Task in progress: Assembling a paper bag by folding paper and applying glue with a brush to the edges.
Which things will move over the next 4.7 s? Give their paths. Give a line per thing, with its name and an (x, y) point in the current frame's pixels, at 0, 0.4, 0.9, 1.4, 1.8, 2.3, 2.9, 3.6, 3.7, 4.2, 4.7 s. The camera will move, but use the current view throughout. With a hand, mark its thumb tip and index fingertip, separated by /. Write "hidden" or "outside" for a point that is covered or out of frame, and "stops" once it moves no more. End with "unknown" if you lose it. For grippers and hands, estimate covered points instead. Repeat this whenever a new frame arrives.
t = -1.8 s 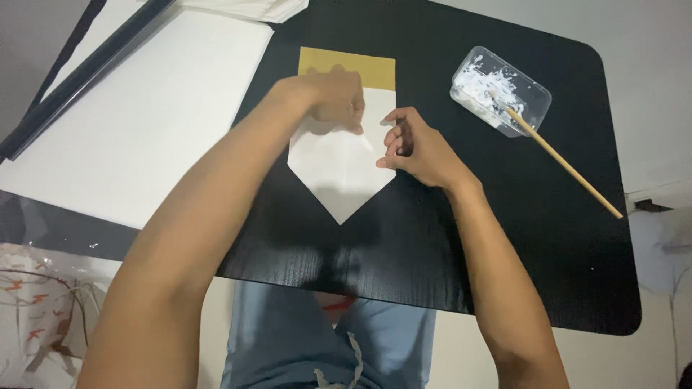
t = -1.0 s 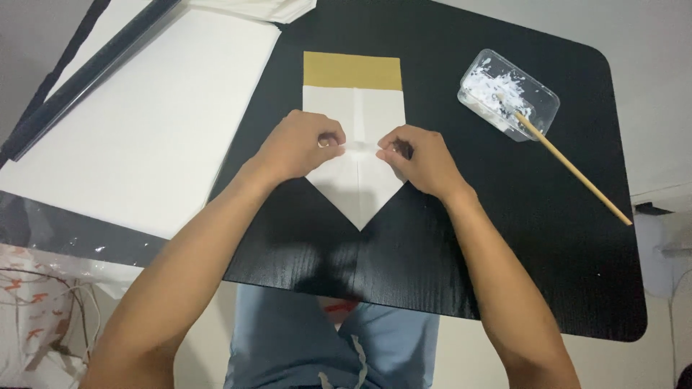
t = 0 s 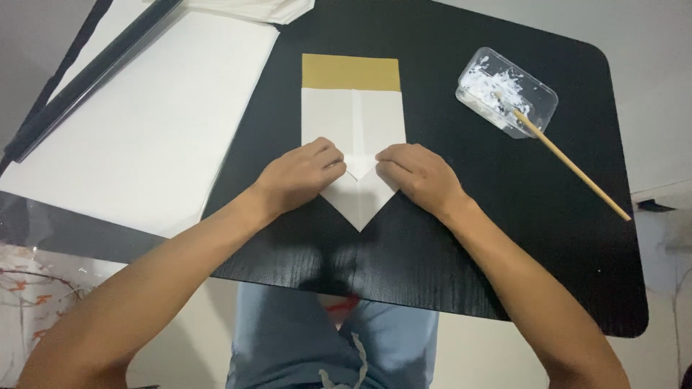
wooden glue brush: (562, 157) (562, 157) (562, 157) (562, 157) (562, 157) (562, 157) (562, 157) (596, 98) (587, 98) (491, 190) (434, 230)
left hand: (331, 168)/(333, 170) (329, 176)/(336, 180) (330, 182)/(336, 189) (333, 184)/(339, 187) (332, 186)/(352, 184) (338, 200)/(357, 186) (343, 188)/(357, 176) (337, 160)/(335, 157) (340, 163)/(337, 157) (340, 159)/(340, 151) (335, 160)/(346, 146)
right hand: (382, 165)/(383, 168) (381, 181)/(374, 180) (386, 198)/(365, 192) (383, 201)/(363, 192) (383, 205)/(363, 199) (390, 203)/(366, 197) (524, 178)/(549, 175) (633, 103)/(614, 110) (621, 105)/(609, 112) (479, 185)/(487, 186) (421, 221)/(420, 216)

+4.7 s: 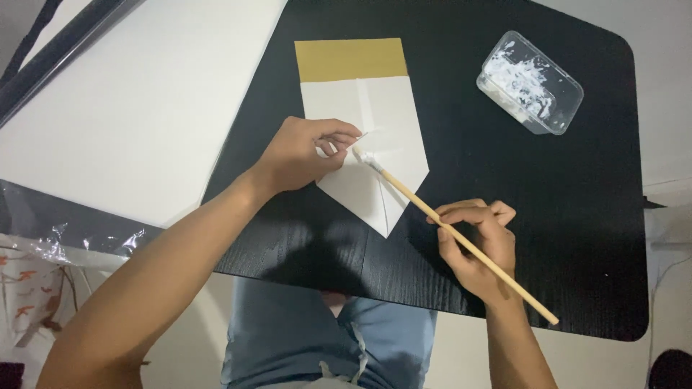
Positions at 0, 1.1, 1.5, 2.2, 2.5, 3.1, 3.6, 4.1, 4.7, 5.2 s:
wooden glue brush: (455, 234) (485, 228) (546, 193) (615, 166) (648, 132) (638, 116) (647, 56) (643, 64) (644, 71) (651, 73)
left hand: (347, 149)/(360, 134) (353, 144)/(360, 136) (363, 158)/(359, 145) (356, 163)/(360, 147) stops
right hand: (440, 222)/(440, 218) (473, 215)/(477, 215) (539, 193)/(540, 183) (623, 161)/(608, 162) (654, 123)/(644, 129) (618, 108)/(617, 112) (609, 59)/(597, 64) (605, 69)/(597, 66) (623, 68)/(619, 66) (666, 76)/(659, 78)

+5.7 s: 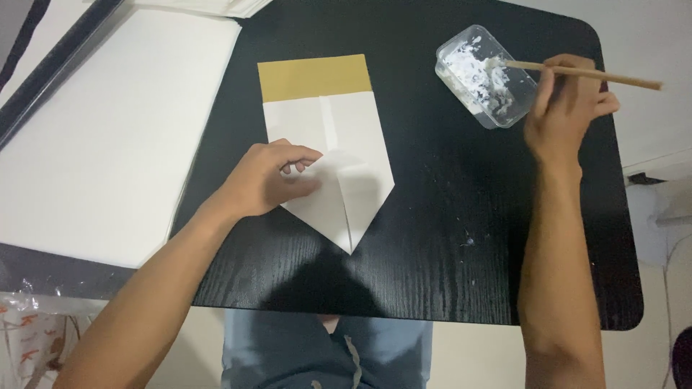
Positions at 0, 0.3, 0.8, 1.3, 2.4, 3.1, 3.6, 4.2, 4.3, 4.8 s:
wooden glue brush: (575, 72) (589, 75) (585, 83) (575, 71) (474, 96) (473, 98) (505, 135) (419, 263) (419, 266) (402, 275)
left hand: (315, 186)/(317, 170) (317, 186)/(318, 171) (318, 185)/(317, 173) (319, 182)/(321, 174) (314, 184)/(325, 159) (313, 185)/(326, 159) (316, 183)/(326, 166) (316, 182)/(327, 157) stops
right hand: (553, 73)/(546, 62) (565, 70)/(558, 70) (583, 78)/(570, 77) (590, 68)/(583, 79) (459, 91)/(447, 98) (455, 95)/(444, 102) (495, 129)/(488, 136) (395, 239)/(389, 232) (393, 240)/(387, 233) (366, 242)/(367, 238)

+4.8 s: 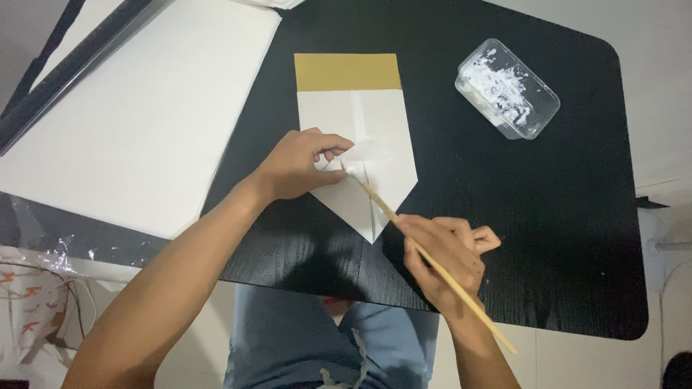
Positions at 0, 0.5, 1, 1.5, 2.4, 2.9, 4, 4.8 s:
wooden glue brush: (429, 260) (436, 251) (442, 248) (538, 188) (528, 171) (606, 97) (586, 103) (591, 99)
left hand: (344, 173)/(356, 148) (344, 177)/(357, 148) (344, 177)/(358, 150) (344, 178)/(357, 150) (345, 178)/(355, 157) (344, 174)/(352, 164) (344, 180)/(347, 161) (345, 177)/(353, 158)
right hand: (396, 227)/(398, 223) (411, 224)/(408, 218) (429, 218)/(424, 214) (506, 176)/(497, 174) (500, 161)/(488, 160) (605, 94)/(603, 94) (568, 95)/(554, 97) (573, 91)/(570, 87)

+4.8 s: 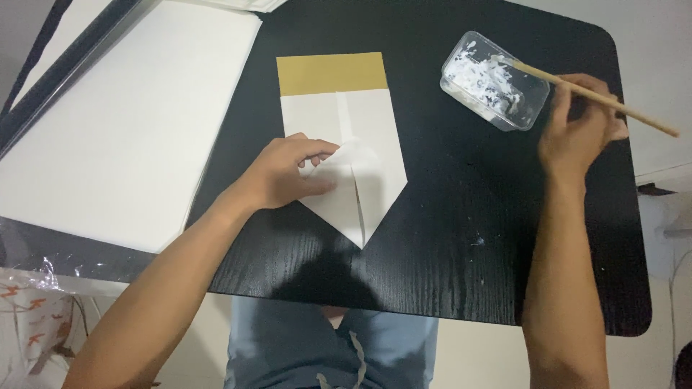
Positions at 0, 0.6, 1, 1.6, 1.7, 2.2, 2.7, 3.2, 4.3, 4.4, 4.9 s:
wooden glue brush: (584, 93) (582, 94) (599, 93) (598, 95) (600, 99) (610, 92) (551, 104) (494, 119) (459, 124) (456, 125) (479, 116)
left hand: (331, 184)/(339, 165) (333, 181)/(324, 175) (332, 183)/(337, 168) (332, 183)/(335, 168) (335, 180)/(342, 163) (334, 182)/(327, 174) (332, 182)/(319, 173) (332, 185)/(318, 172) (332, 186)/(345, 153) stops
right hand: (565, 86)/(562, 82) (563, 86)/(557, 85) (575, 86)/(569, 86) (580, 90)/(577, 91) (593, 91)/(572, 101) (633, 93)/(620, 98) (563, 95)/(550, 98) (493, 124)/(488, 118) (461, 113)/(448, 125) (457, 114)/(446, 125) (475, 106)/(462, 113)

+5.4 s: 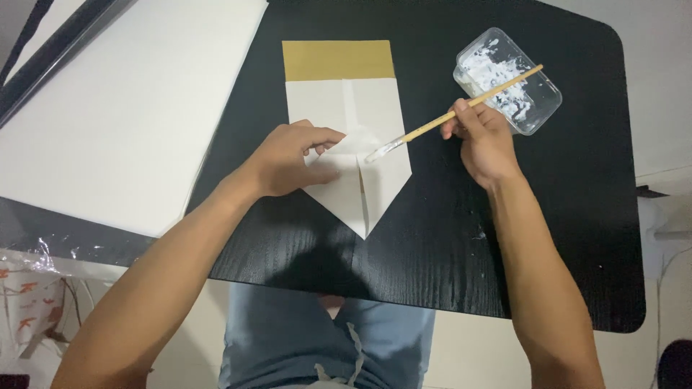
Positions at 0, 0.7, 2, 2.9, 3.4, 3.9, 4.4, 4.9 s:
wooden glue brush: (454, 113) (486, 99) (524, 95) (558, 174) (560, 181) stops
left hand: (337, 173)/(350, 142) (334, 172)/(352, 144) (336, 172)/(350, 143) (310, 286)/(343, 209) (262, 294)/(292, 200) (314, 171)/(313, 131) (326, 166)/(329, 138) (324, 173)/(340, 167)
right hand: (457, 100)/(445, 115) (486, 91)/(472, 98) (504, 92)/(492, 97) (534, 160)/(532, 133) (598, 186)/(593, 136) (563, 174)/(571, 144) (377, 165)/(377, 137) (375, 168)/(368, 165)

